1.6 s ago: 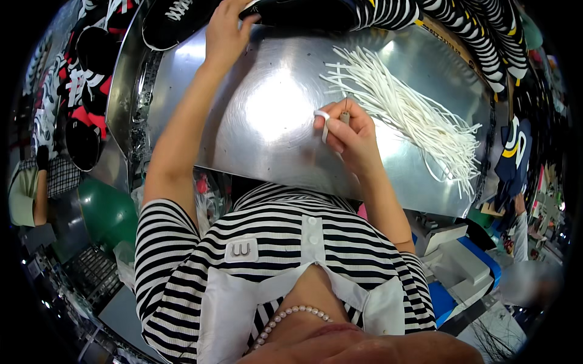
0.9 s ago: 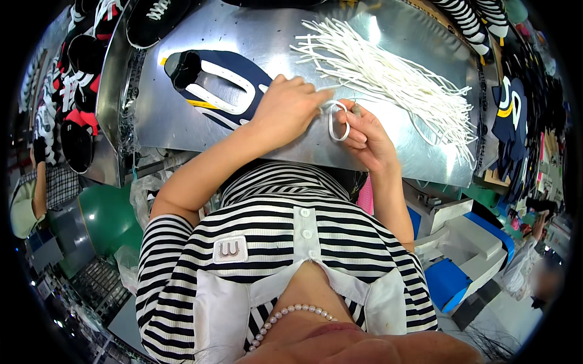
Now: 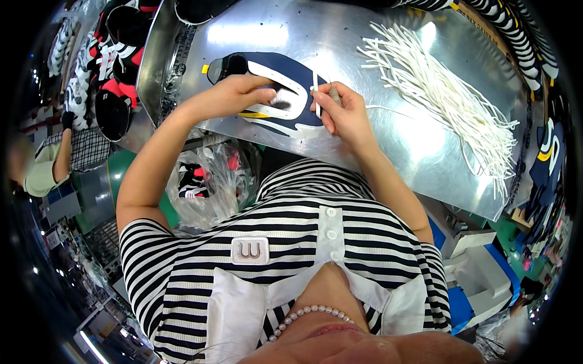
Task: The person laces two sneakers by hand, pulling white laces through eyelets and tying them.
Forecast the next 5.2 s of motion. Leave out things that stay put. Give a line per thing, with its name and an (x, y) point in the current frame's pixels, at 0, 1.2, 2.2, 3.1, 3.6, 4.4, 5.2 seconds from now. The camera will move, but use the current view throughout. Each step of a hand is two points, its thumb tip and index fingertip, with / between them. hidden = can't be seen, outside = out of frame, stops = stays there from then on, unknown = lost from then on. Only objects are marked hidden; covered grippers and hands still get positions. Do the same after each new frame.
navy and white sneaker upper: (273, 94) (303, 77) (293, 85) (293, 67) (198, 16) (324, 82) (323, 87)
white shoelace: (317, 96) (333, 117) (325, 110) (338, 82) (281, 89) (348, 90) (343, 72)
small lacing awl: (334, 94) (355, 99) (346, 91) (358, 85) (366, 174) (368, 58) hidden
left hand: (273, 92)/(275, 81) (328, 85)/(333, 90) (306, 93)/(313, 89) (305, 101)/(301, 89) (189, 36)/(185, 24) (340, 83)/(330, 76) (333, 94)/(339, 79)
right hand: (315, 92)/(313, 96) (350, 104)/(353, 89) (349, 93)/(351, 84) (331, 88)/(345, 82) (355, 179)/(359, 174) (352, 52)/(359, 45) (343, 86)/(354, 81)

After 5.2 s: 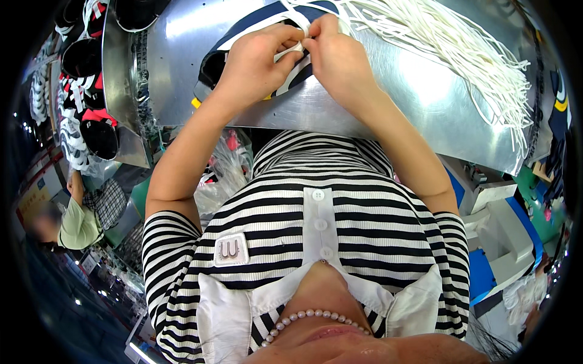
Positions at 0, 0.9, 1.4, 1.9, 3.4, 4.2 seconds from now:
navy and white sneaker upper: (282, 50) (266, 53) (267, 58) (275, 39) (275, 40) (273, 46)
white shoelace: (301, 27) (306, 97) (302, 99) (231, 35) (309, 52) (306, 57)
small lacing awl: hidden (357, 33) (356, 42) (375, 35) (319, 31) (320, 43)
left hand: (295, 54)/(298, 36) (292, 68)/(294, 70) (276, 57)/(281, 53) (155, 61)/(153, 60) (295, 34)/(292, 33) (294, 45)/(286, 37)
right hand: (306, 43)/(318, 34) (320, 47)/(341, 18) (322, 44)/(339, 26) (340, 31)/(361, 18) (302, 41)/(317, 18) (306, 50)/(316, 30)

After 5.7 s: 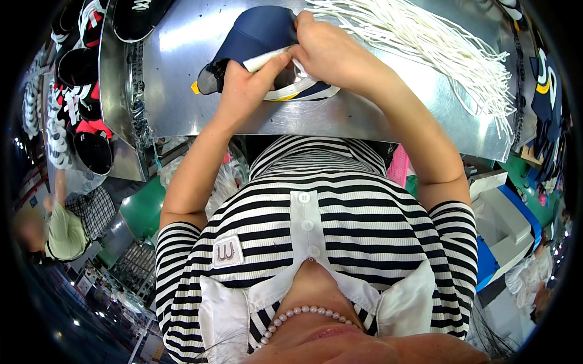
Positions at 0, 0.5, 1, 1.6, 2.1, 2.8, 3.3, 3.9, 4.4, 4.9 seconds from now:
navy and white sneaker upper: (273, 53) (273, 56) (270, 74) (276, 71) (274, 67) (280, 68) (275, 76) (283, 89) stops
white shoelace: (299, 71) (309, 71) (169, 82) (302, 70) (306, 64) (299, 86) (343, 113) (311, 95) (318, 102) (316, 100)
small lacing awl: hidden hidden hidden (315, 91) (312, 87) (301, 73) (305, 80) (312, 64) (328, 76) (329, 80)
left hand: (285, 59)/(288, 57) (299, 63)/(293, 51) (35, 185)/(42, 184) (287, 88)/(270, 79) (294, 96)/(288, 84) (294, 101)/(291, 94) (291, 103)/(283, 99) (297, 83)/(280, 51) (290, 84)/(279, 62) (291, 83)/(280, 60)
right hand: (296, 51)/(305, 33) (305, 26)/(306, 22) (303, 29)/(309, 21) (311, 97)/(313, 78) (304, 93)/(313, 77) (300, 80)/(296, 71) (301, 90)/(302, 85) (303, 69)/(299, 60) (317, 81)/(320, 70) (316, 83)/(318, 76)

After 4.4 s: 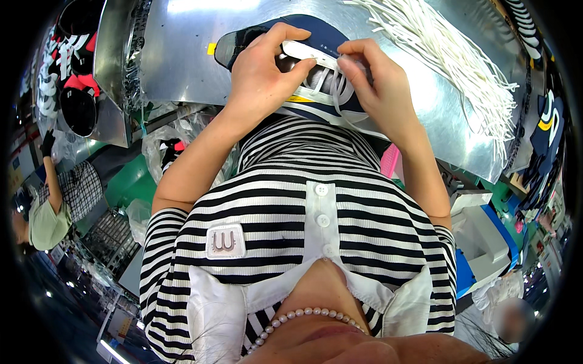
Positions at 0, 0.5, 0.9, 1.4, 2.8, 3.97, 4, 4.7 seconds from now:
navy and white sneaker upper: (305, 71) (304, 68) (303, 66) (304, 66) (321, 34) (321, 27) (320, 26) (316, 28)
white shoelace: (335, 86) (335, 84) (334, 82) (335, 82) (349, 45) (350, 27) (348, 26) (353, 34)
small lacing awl: (352, 62) (353, 66) (359, 64) (353, 63) (368, 75) (374, 40) (373, 37) (367, 64)
left hand: (307, 63)/(300, 37) (309, 61)/(302, 36) (303, 57)/(301, 32) (302, 59)/(299, 33) (329, 70)/(330, 48) (325, 43)/(322, 30) (326, 43)/(323, 30) (333, 47)/(321, 33)
right hand: (339, 65)/(345, 55) (339, 66)/(342, 60) (345, 66)/(349, 57) (334, 63)/(340, 57) (353, 75)/(364, 72) (353, 39)/(357, 30) (352, 35)/(357, 26) (358, 65)/(363, 61)

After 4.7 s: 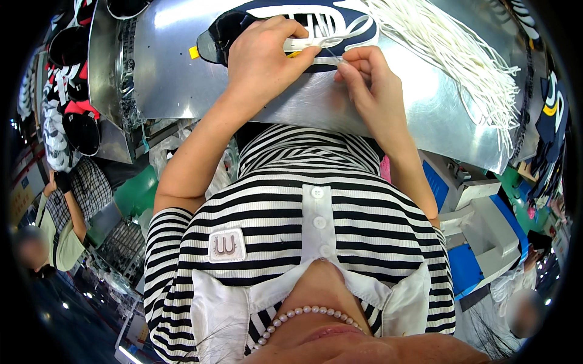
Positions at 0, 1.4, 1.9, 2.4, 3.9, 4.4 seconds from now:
navy and white sneaker upper: (293, 33) (293, 53) (292, 59) (295, 63) stops
white shoelace: (332, 34) (323, 60) (315, 66) (323, 69) (322, 75) (323, 76)
small lacing awl: (351, 64) (382, 3) (350, 42) (343, 41) (351, 60) hidden
left hand: (313, 50)/(300, 36) (307, 81)/(305, 72) (297, 57)/(286, 23) (315, 58)/(295, 32) (317, 62)/(302, 34) (305, 62)/(297, 35)
right hand: (341, 66)/(346, 61) outside (326, 47)/(327, 34) (320, 46)/(319, 35) (331, 61)/(337, 56) (329, 61)/(333, 59)

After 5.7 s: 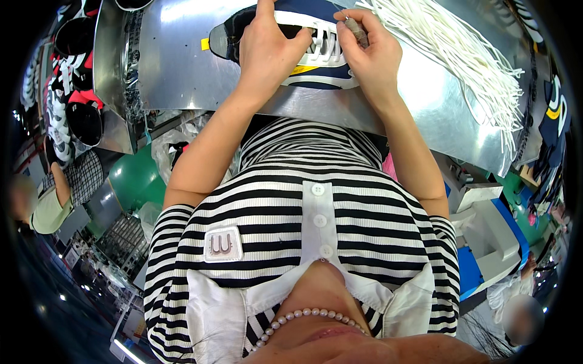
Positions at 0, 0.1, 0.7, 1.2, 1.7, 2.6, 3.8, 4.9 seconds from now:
navy and white sneaker upper: (301, 44) (299, 45) (294, 44) (305, 29) (292, 51) (296, 44) (302, 44) (308, 54)
white shoelace: (323, 44) (321, 45) (310, 47) (314, 35) (305, 58) (314, 38) (320, 44) (335, 55)
small lacing awl: (355, 31) (354, 28) (329, 46) (325, 84) (334, 73) (335, 64) hidden (350, 31)
left hand: (306, 27)/(297, 1) (310, 36)/(304, 3) (303, 32)/(312, 13) (296, 13)/outside (286, 60)/(283, 48) (300, 66)/(291, 49) (298, 76)/(304, 58) (299, 43)/(308, 18)
right hand: (340, 27)/(339, 17) (341, 27)/(341, 18) (323, 43)/(314, 31) (306, 83)/(299, 73) (308, 74)/(315, 74) (319, 65)/(327, 55) (325, 69)/(331, 70) (330, 37)/(331, 30)

